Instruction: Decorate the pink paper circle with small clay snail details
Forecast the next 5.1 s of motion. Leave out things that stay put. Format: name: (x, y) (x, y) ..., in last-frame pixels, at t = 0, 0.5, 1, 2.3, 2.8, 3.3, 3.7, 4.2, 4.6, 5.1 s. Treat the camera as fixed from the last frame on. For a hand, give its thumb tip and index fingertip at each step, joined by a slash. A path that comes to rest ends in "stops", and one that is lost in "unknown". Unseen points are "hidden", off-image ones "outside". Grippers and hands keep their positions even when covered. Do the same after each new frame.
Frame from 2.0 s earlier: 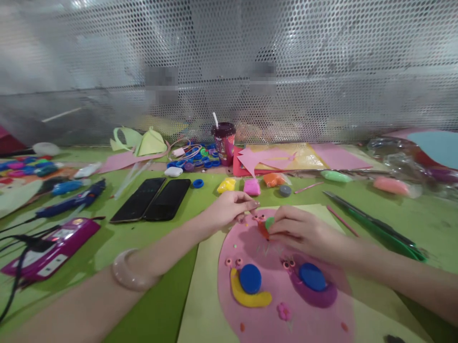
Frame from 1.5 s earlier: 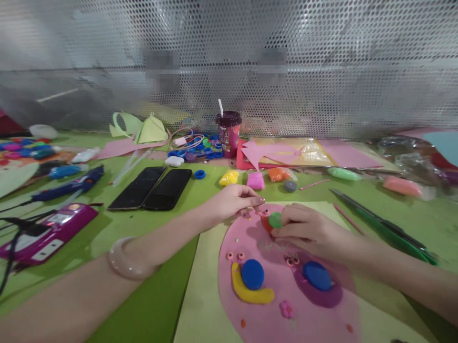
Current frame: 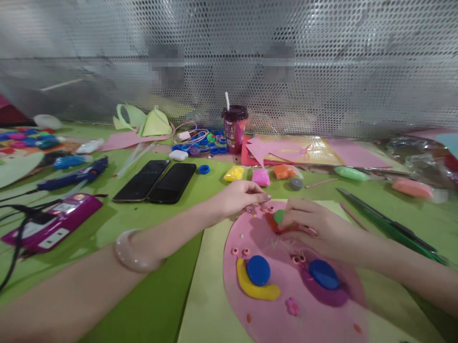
small piece of black clay: (270, 197) (269, 197) (269, 197) (287, 206) (285, 209) (288, 211) (289, 213) (289, 213) (268, 186) (266, 186)
left hand: (273, 197)/(267, 202) (272, 197)/(267, 201) (272, 197)/(267, 201) (290, 207)/(284, 213) (288, 213)/(283, 215) (291, 214)/(284, 216) (290, 216)/(284, 217) (290, 215)/(283, 217) (272, 186)/(267, 193) (270, 184)/(264, 193)
right hand: (287, 224)/(284, 235) (299, 238)/(284, 242) (302, 239)/(291, 243) (296, 211)/(292, 210) (296, 211)/(286, 208) (295, 214)/(292, 213) (296, 215)/(292, 215) (296, 213)/(294, 214) (296, 211)/(295, 213) (300, 235)/(293, 235)

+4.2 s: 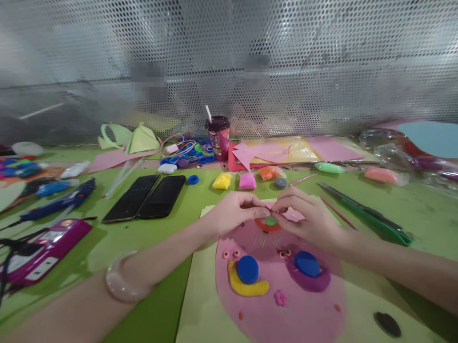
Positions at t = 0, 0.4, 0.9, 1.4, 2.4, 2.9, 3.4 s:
small piece of black clay: (270, 211) (252, 188) (250, 188) (251, 189) (252, 191) (262, 196) (278, 216)
left hand: (272, 212)/(267, 215) (255, 188)/(252, 195) (253, 186)/(250, 195) (255, 187)/(250, 196) (255, 189)/(250, 197) (262, 197)/(263, 196) (278, 219)/(285, 213)
right hand: (276, 210)/(273, 211) (276, 208)/(274, 210) (283, 229)/(277, 231) (283, 229)/(275, 232) (288, 234)/(279, 236) (291, 215)/(281, 213) (292, 215)/(281, 216)

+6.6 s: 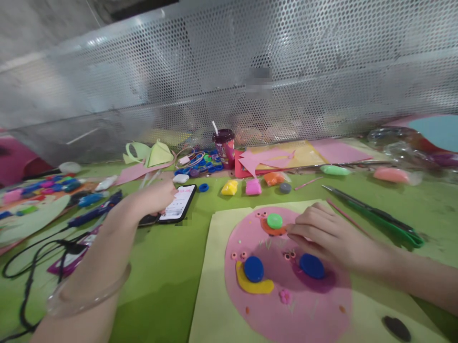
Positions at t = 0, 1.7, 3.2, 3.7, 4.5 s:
small piece of black clay: hidden hidden (280, 238) (282, 237) (255, 206)
left hand: (182, 195)/(178, 191) (198, 187)/(196, 191) (281, 241)/(278, 245) (283, 238)/(284, 242) (256, 204)/(255, 210)

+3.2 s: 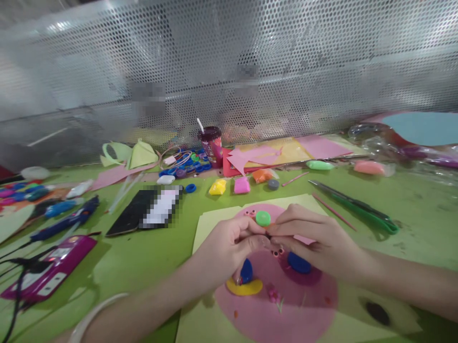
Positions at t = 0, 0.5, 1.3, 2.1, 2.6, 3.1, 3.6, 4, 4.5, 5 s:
small piece of black clay: (268, 235) (269, 234) (242, 204) (243, 204) (243, 204) (244, 205) (246, 207) (246, 209) (251, 211) (270, 231)
left hand: (268, 238)/(266, 243) (270, 236)/(271, 240) (243, 202)/(243, 208) (242, 204)/(242, 209) (243, 205)/(244, 209) (243, 208)/(245, 210) (244, 207)/(246, 210) (246, 210)/(247, 212) (247, 211)/(250, 213) (269, 232)/(271, 235)
right hand: (278, 237)/(271, 239) (281, 228)/(275, 229) (277, 228)/(272, 231) (279, 225)/(272, 230) (282, 227)/(278, 233) (280, 228)/(286, 241) (280, 228)/(286, 241) (280, 228)/(288, 241) (280, 225)/(283, 234) (283, 227)/(270, 231)

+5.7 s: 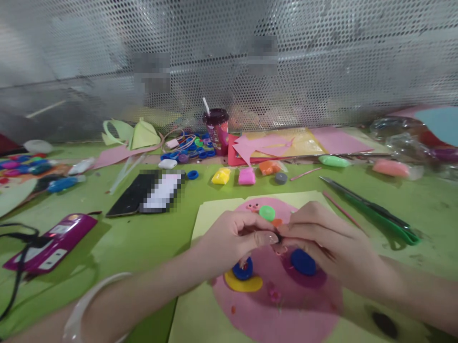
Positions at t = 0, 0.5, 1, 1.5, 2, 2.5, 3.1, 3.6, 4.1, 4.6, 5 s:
small piece of black clay: (278, 234) (279, 234) (277, 234) (263, 211) (247, 195) (250, 200) (245, 199) (244, 200) (244, 200) (245, 200) (261, 209)
tiny black clay dot: hidden hidden hidden (284, 237) (271, 255) hidden hidden hidden hidden (256, 309) (256, 309)
left hand: (277, 238)/(281, 238) (277, 235)/(280, 237) (276, 236)/(280, 238) (262, 212)/(265, 214) (247, 195)/(250, 201) (248, 201)/(252, 207) (246, 199)/(249, 210) (245, 198)/(250, 207) (244, 198)/(249, 207) (246, 199)/(250, 205) (261, 210)/(265, 212)
right hand: (295, 233)/(284, 238) (290, 237)/(279, 231) (288, 239)/(281, 238) (290, 236)/(286, 239) (293, 259)/(278, 256) unknown

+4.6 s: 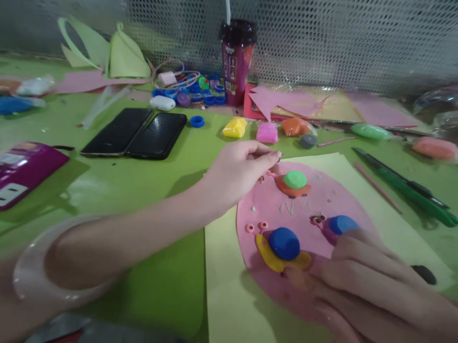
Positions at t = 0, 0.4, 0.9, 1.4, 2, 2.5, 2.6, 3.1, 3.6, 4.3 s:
small piece of black clay: (280, 155) (316, 166) (343, 210) (341, 211) (342, 215) (337, 212) (337, 211) (339, 211) (324, 196) (307, 176)
left hand: (283, 153)/(285, 163) (319, 166)/(317, 171) (337, 211)/(336, 211) (335, 214)/(330, 212) (339, 219)/(331, 218) (331, 216)/(326, 213) (332, 216)/(327, 212) (334, 212)/(326, 210) (327, 194)/(319, 198) (310, 174)/(307, 179)
right hand: (314, 287)/(308, 299) (391, 249)/(352, 246) (375, 217)/(354, 209) (366, 215)/(360, 213) (365, 217)/(352, 209) (363, 216)/(356, 218) (362, 217)/(357, 219) (358, 217)/(361, 219) (362, 219)/(368, 223) (322, 278)/(297, 286)

